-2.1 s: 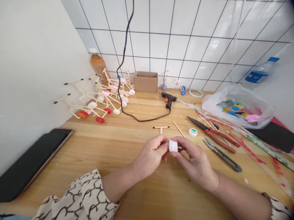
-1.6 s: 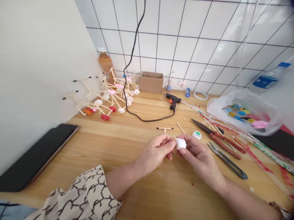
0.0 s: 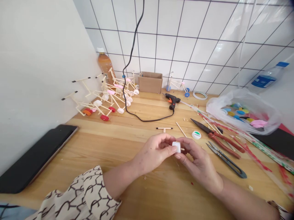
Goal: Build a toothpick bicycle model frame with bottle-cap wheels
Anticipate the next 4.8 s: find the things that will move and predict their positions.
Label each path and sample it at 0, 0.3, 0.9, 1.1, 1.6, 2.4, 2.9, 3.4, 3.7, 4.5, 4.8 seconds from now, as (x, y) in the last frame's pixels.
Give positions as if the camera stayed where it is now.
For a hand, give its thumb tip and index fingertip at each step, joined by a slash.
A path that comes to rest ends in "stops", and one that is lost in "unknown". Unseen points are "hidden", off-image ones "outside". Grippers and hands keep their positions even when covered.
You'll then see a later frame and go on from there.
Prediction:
white bottle-cap wheel with axle: (176, 147) (176, 147) (176, 149) (174, 146) (173, 146) (164, 139) (167, 148) (167, 149) (167, 150) (167, 150) (162, 144)
left hand: (179, 148)/(179, 143) (180, 148)/(180, 143) (180, 152)/(179, 147) (180, 148)/(178, 144) (177, 148)/(175, 143) (169, 141)/(166, 136) (172, 151)/(169, 144) (171, 154)/(171, 146) (171, 155)/(172, 148) (173, 160)/(172, 148) (166, 150)/(165, 142)
right hand: (176, 153)/(175, 142) (179, 153)/(176, 143) (178, 155)/(175, 148) (177, 153)/(174, 144) (179, 149)/(179, 147) (189, 150)/(187, 155) (172, 160)/(170, 147) (171, 158)/(167, 146) (172, 158)/(167, 146) (172, 157)/(167, 148) (175, 143)/(173, 144)

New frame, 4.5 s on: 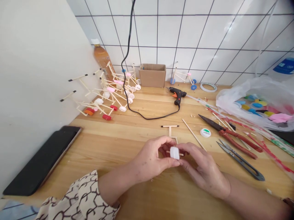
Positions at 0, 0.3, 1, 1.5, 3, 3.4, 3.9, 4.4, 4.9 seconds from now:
white bottle-cap wheel with axle: (175, 153) (169, 146) (174, 156) (176, 159) (174, 149) (173, 146) stops
wooden stick fork with handlebar: (170, 134) (170, 134) (168, 137) (170, 138) (177, 133) (176, 135) (174, 136) stops
left hand: (183, 165)/(180, 150) (173, 153)/(173, 144) (175, 164)/(176, 155) (177, 167)/(177, 157) (178, 158)/(175, 142) (178, 153)/(178, 145) (177, 152)/(178, 148) (176, 150)/(179, 144) (176, 150)/(177, 143)
right hand: (180, 160)/(174, 151) (183, 144)/(181, 145) (181, 143)/(183, 151) (183, 142)/(185, 147) (183, 144)/(183, 145) (183, 146)/(184, 148) (181, 145)/(183, 148) (178, 147)/(181, 148) (177, 147)/(180, 146)

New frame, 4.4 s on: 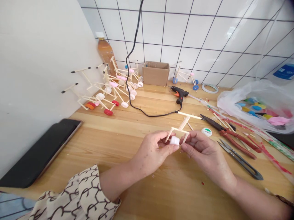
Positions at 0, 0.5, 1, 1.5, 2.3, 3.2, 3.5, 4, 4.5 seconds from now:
white bottle-cap wheel with axle: (175, 141) (175, 141) (179, 141) (179, 144) (182, 146) (181, 145) (183, 146) (182, 146) (180, 146)
left hand: (179, 146)/(182, 141) (179, 146)/(180, 140) (175, 141)/(174, 140) (171, 141)/(170, 146) (174, 143)/(172, 146) (174, 141)/(172, 148) (175, 142)/(173, 149) (177, 144)/(176, 147) (175, 146)/(174, 146)

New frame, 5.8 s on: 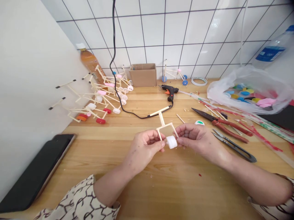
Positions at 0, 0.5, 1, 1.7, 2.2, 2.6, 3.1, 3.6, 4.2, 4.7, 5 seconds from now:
white bottle-cap wheel with axle: (171, 142) (171, 143) (169, 142) (170, 142) (171, 141) (172, 141) (173, 142) (172, 150) (171, 151) (172, 142) (174, 141)
wooden stick fork with handlebar: (163, 124) (162, 125) (161, 124) (162, 125) (162, 124) (164, 124) (165, 123) (162, 129) (155, 133) stops
left hand: (168, 142)/(166, 141) (167, 145)/(167, 137) (167, 143)/(167, 136) (168, 143)/(166, 138) (167, 141)/(169, 137) (165, 140)/(168, 137) (168, 141)/(169, 133) (163, 154)/(168, 123) (161, 162)/(167, 123) (166, 154)/(163, 119) (169, 156)/(165, 120)
right hand: (174, 141)/(173, 137) (176, 141)/(170, 133) (177, 136)/(171, 136) (174, 136)/(175, 137) (175, 138)/(174, 136) (175, 137)/(174, 135) (177, 138)/(175, 135) (177, 146)/(174, 144) (177, 147)/(173, 143) (171, 156)/(174, 131) (168, 154)/(176, 133)

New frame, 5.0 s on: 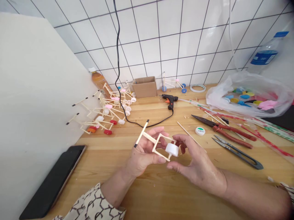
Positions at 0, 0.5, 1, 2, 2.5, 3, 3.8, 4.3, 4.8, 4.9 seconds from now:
wooden stick fork with handlebar: (154, 141) (155, 142) (152, 143) (154, 144) (155, 143) (151, 134) (155, 138) stops
left hand: (168, 163)/(162, 130) (167, 163)/(163, 130) (164, 166)/(165, 136) (164, 169)/(168, 139) (162, 161)/(167, 134) (158, 144)/(161, 126) (152, 134)/(153, 131) (177, 159)/(178, 147) (175, 157)/(176, 146) (175, 157)/(176, 145)
right hand: (168, 162)/(174, 141) (171, 160)/(173, 145) (170, 164)/(172, 144) (172, 150)/(168, 151) (172, 149)/(168, 151) (172, 144)/(169, 145) (173, 143)/(172, 145) (167, 152)/(168, 152) (202, 134)/(199, 132) (212, 131)/(213, 128)

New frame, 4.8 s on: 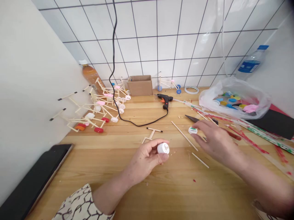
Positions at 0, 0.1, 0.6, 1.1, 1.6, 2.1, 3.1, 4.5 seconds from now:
white bottle-cap wheel with axle: (163, 149) (163, 149) (163, 148) (161, 145) (158, 142) (155, 143) (158, 144) (158, 143)
red-handled pliers: (195, 120) (195, 120) (208, 127) (193, 135) (184, 147) (179, 146) (181, 149) (181, 148)
left hand: (169, 155)/(170, 144) (169, 155)/(170, 144) (169, 155)/(169, 144) (166, 149)/(167, 145) (164, 146)/(164, 140) (163, 146)/(162, 139) (167, 150)/(167, 143) (165, 148)/(166, 145)
right hand: (195, 134)/(192, 131) (204, 130)/(205, 127) (210, 132)/(215, 135) (195, 147)/(190, 141) (200, 165)/(180, 150) (196, 158)/(180, 149) (192, 169)/(178, 149) (194, 169)/(184, 147)

